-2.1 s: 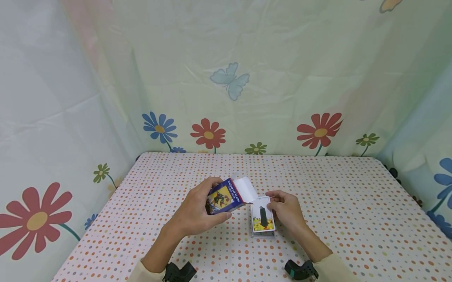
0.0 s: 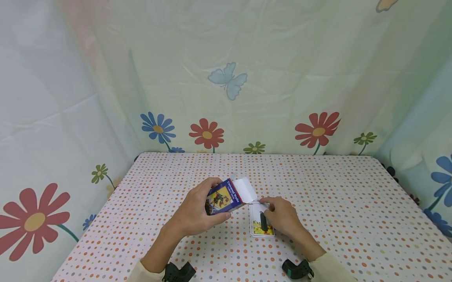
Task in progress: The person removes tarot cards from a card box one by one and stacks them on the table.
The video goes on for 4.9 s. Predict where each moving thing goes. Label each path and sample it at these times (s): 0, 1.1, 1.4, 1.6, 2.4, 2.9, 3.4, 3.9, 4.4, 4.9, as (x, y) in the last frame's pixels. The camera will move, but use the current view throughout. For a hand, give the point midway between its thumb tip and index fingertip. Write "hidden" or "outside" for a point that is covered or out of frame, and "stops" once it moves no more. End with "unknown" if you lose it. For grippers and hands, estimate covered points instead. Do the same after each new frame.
right hand: (273, 206) (272, 204) (274, 198) (274, 192) (257, 197) (249, 199) (251, 195) (251, 196) (257, 199) (260, 193)

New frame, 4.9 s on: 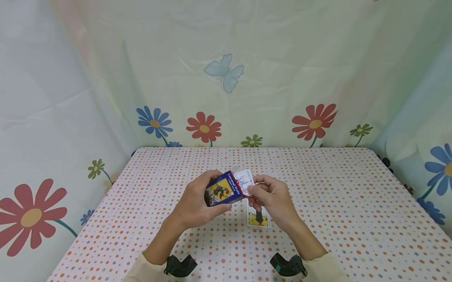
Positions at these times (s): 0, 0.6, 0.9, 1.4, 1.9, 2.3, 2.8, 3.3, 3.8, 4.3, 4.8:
tarot card with red heart: (242, 183) (244, 183) (249, 180) (257, 182) (259, 184) (260, 190) (260, 205) (258, 207) stops
right hand: (258, 186) (266, 183) (271, 181) (277, 177) (280, 177) (278, 179) (274, 189) (270, 192) (271, 195) stops

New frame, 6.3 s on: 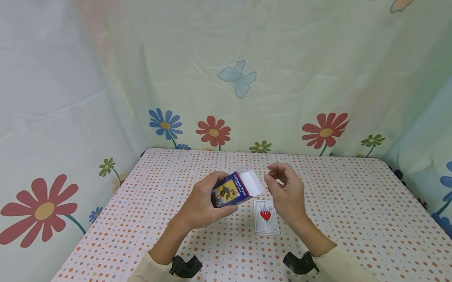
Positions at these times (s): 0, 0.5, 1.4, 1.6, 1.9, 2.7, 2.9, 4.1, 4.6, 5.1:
right hand: (277, 172) (267, 175) (255, 185) (254, 186) (255, 186) (259, 189) (260, 189) (261, 191) (262, 188) (264, 188)

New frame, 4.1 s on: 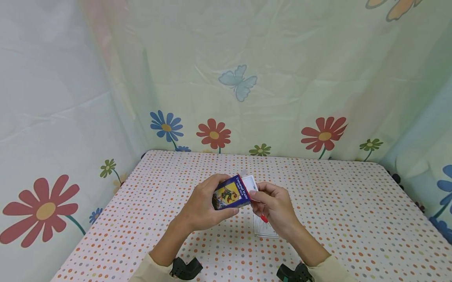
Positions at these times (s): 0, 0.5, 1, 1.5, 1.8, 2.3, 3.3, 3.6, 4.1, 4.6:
tarot card with red-robed standing figure: (249, 185) (249, 185) (250, 186) (252, 187) (252, 187) (253, 187) (262, 188) (264, 191) (268, 196) (268, 207)
right hand: (260, 193) (262, 190) (264, 190) (264, 190) (266, 190) (269, 189) (284, 187) (287, 185) (289, 185) (287, 191)

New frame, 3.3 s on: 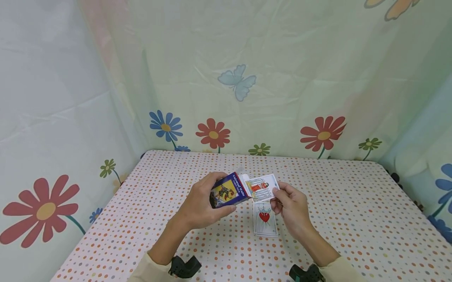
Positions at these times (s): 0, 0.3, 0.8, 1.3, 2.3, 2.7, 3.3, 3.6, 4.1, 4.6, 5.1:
tarot card with red-robed standing figure: (261, 187) (263, 190) (267, 196) (267, 206) (265, 216) (264, 218) stops
right hand: (283, 186) (286, 185) (288, 184) (286, 191) (277, 199) (276, 203) (275, 205) (276, 200) (283, 188) (281, 182) (277, 173)

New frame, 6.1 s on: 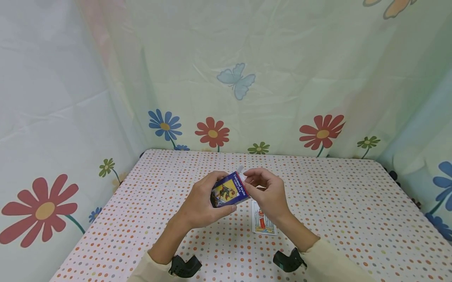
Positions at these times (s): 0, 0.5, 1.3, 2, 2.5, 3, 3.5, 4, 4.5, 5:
tarot card with orange, yellow and blue picture: hidden hidden (244, 180) (248, 184) (249, 183) (251, 182) (254, 183) (259, 183) (263, 189) (263, 193)
right hand: (254, 180) (252, 184) (256, 189) (260, 192) (264, 188) (268, 183) (275, 183) (281, 182) (284, 179) (285, 180)

